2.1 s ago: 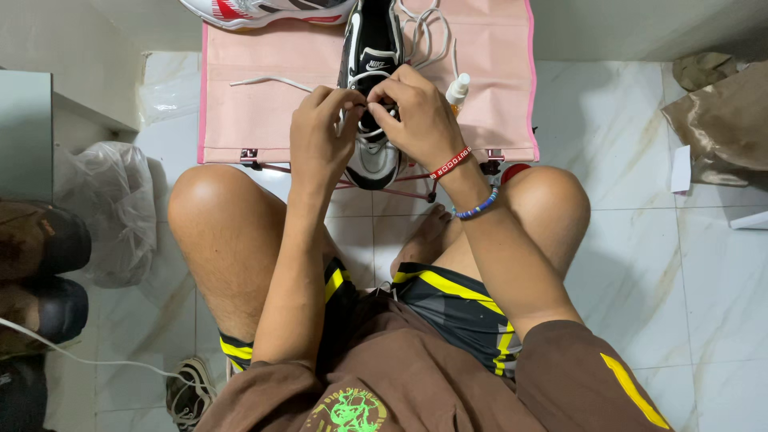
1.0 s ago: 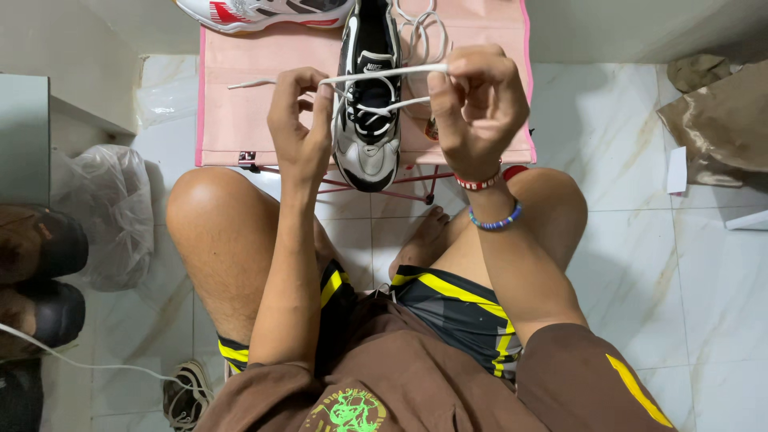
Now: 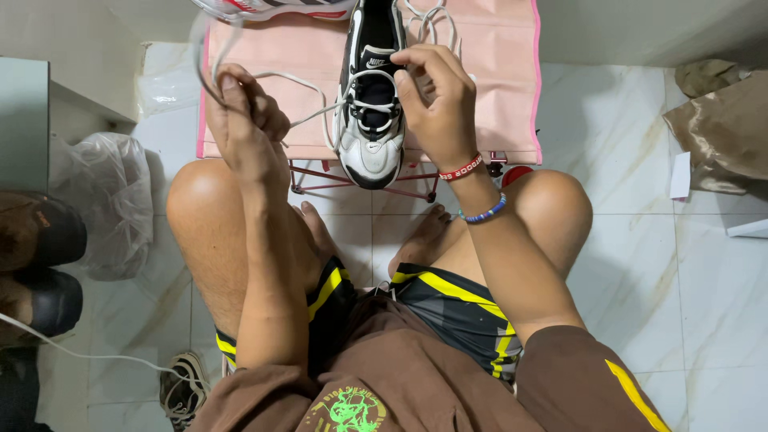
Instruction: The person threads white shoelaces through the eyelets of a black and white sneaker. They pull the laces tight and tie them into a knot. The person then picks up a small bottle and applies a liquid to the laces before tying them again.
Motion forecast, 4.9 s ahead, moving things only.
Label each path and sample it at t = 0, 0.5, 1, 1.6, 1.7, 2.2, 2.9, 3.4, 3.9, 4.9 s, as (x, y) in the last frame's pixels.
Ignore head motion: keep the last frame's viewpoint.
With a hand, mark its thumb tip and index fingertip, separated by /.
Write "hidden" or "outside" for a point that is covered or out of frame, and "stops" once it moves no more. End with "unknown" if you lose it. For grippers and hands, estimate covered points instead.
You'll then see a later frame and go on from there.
white shoelace: (314, 113) (309, 118) (333, 104) (358, 94) (370, 99) (372, 106) (352, 113) (377, 90) (390, 94) (363, 83)
left hand: (224, 74)/(246, 88) (303, 85)/(331, 99) (350, 98)/(371, 69) (353, 102)/(345, 57) (339, 109)/(338, 80) (303, 106)/(311, 109) (316, 89)/(320, 77) (367, 133)/(366, 124) (320, 127)/(335, 123) (349, 91)/(354, 83)
right hand: (402, 70)/(394, 64) (384, 87)/(376, 65) (369, 110)/(363, 114) (384, 80)/(388, 89) (422, 50)/(423, 57) (530, 49)/(530, 11) (366, 127)/(361, 120) (380, 88)/(364, 110) (496, 31)/(478, 33) (372, 66)/(372, 43)

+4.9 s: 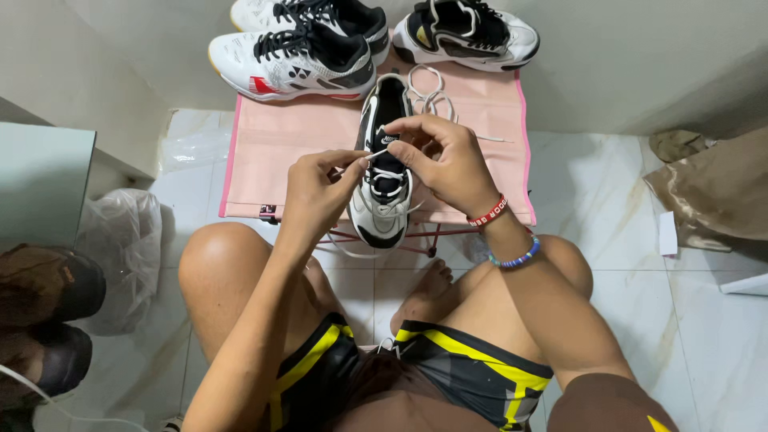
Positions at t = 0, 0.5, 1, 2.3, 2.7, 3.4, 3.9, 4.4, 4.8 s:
right hand: (389, 146)/(388, 127) (381, 148)/(385, 147) stops

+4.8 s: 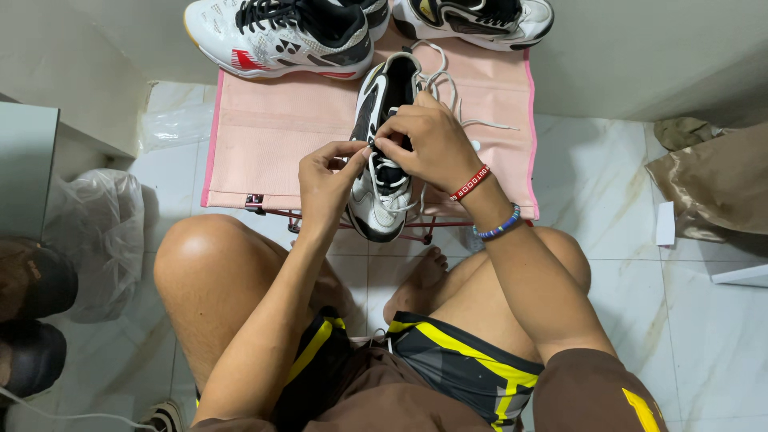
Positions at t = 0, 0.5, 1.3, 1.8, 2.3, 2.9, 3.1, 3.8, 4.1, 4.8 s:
white shoelace: (382, 163) (380, 163) (378, 171) (387, 170) (370, 159) (403, 194) (415, 210) (377, 178) (383, 181) (395, 140)
left hand: (371, 152)/(366, 141) (364, 149)/(365, 147) (370, 229)/(363, 223) (353, 202)/(400, 181) (368, 162)/(358, 172) (371, 174)/(369, 132) (376, 172)/(391, 158) (354, 146)/(369, 136) (375, 164)/(388, 155) (374, 172)/(376, 138)
right hand: (378, 143)/(382, 141) (394, 105)/(398, 112) (381, 119)/(385, 124) (384, 119)/(385, 125) (414, 117)/(412, 120) (523, 217)/(513, 204) (566, 232)/(555, 221) (390, 146)/(384, 139) (382, 166)/(379, 170) (435, 126)/(409, 91)

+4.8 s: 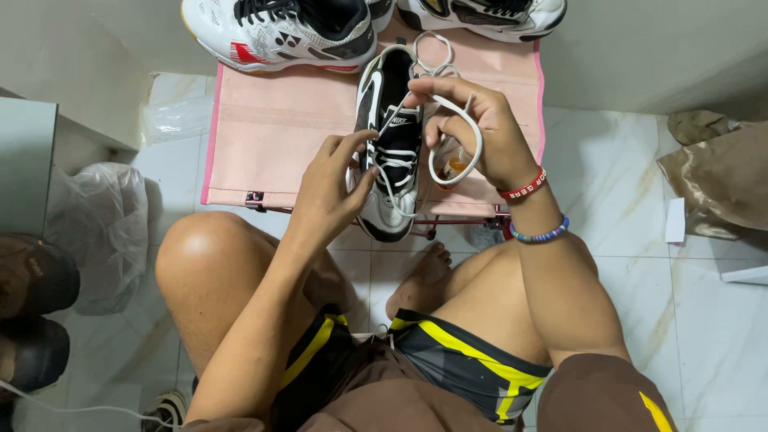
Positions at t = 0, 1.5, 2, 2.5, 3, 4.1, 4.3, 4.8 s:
white shoelace: (396, 138) (390, 134) (388, 143) (390, 160) (385, 157) (400, 126) (401, 112) (403, 117)
left hand: (375, 171)/(377, 136) (355, 152)/(368, 147) (373, 170)/(376, 155) (378, 171)/(384, 166) (372, 155)/(377, 150) (348, 161)/(344, 163) (347, 144)/(345, 151) (347, 147)/(339, 144)
right hand: (438, 124)/(412, 87) (441, 83)/(436, 76) (431, 93)/(430, 84) (424, 100)/(409, 89) (387, 178)/(400, 178) (521, 64)/(514, 33) (555, 31)/(532, 25) (557, 37)/(555, 26)

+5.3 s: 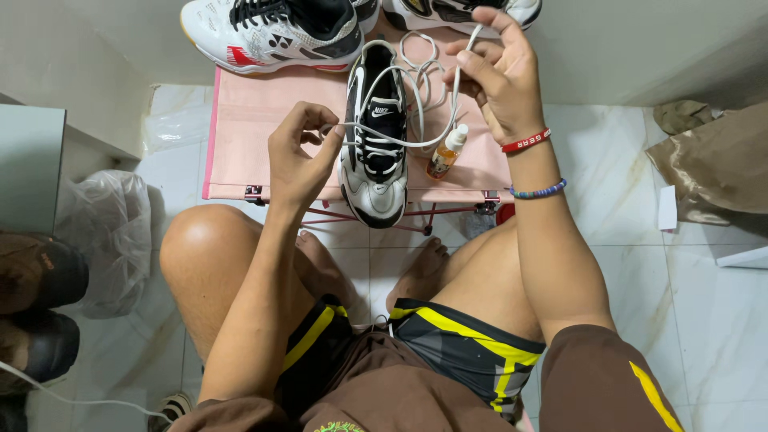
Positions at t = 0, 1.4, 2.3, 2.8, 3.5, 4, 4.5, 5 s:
white shoelace: (391, 139) (413, 132) (412, 138) stops
left hand: (338, 128)/(332, 128) (383, 156)/(398, 131) stops
right hand: (460, 54)/(475, 19) (414, 138)/(411, 144) (415, 157)/(419, 177) (415, 154)/(418, 175) (405, 153)/(414, 176) (411, 149)/(415, 172) (416, 146)/(421, 168) (416, 152)/(425, 174)

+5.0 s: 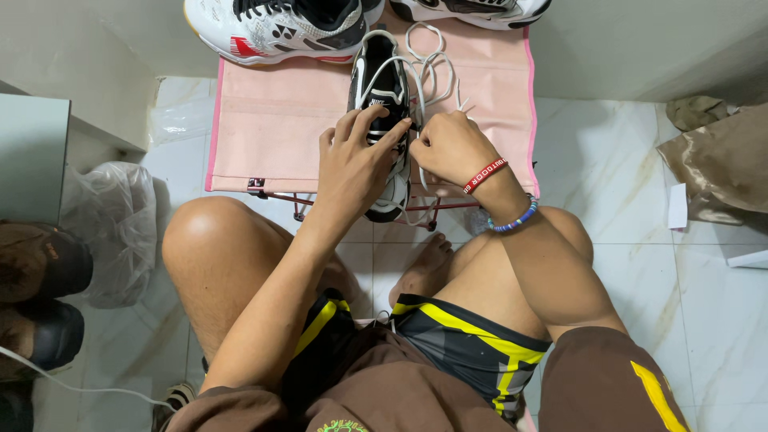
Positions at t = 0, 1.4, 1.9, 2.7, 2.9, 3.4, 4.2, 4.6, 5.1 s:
white shoelace: (414, 132) (408, 120) (379, 115) (378, 136) (375, 135) (370, 117) (363, 111) (354, 113) (342, 124)
left hand: (388, 155)/(408, 122) (392, 140)/(393, 120) (356, 117)/(377, 128) (369, 154)/(357, 152) (357, 157)/(356, 158) (346, 117)/(356, 122) (317, 101)/(335, 98) (329, 112)/(346, 104) (295, 97)/(301, 109)
right hand: (420, 145)/(429, 168) (432, 79)/(433, 90) (400, 101)/(401, 104) (402, 121)/(388, 118) (408, 129)/(394, 125) (406, 153)/(403, 139) (421, 132)/(400, 115) (401, 112)/(396, 94) (402, 114)/(398, 95)

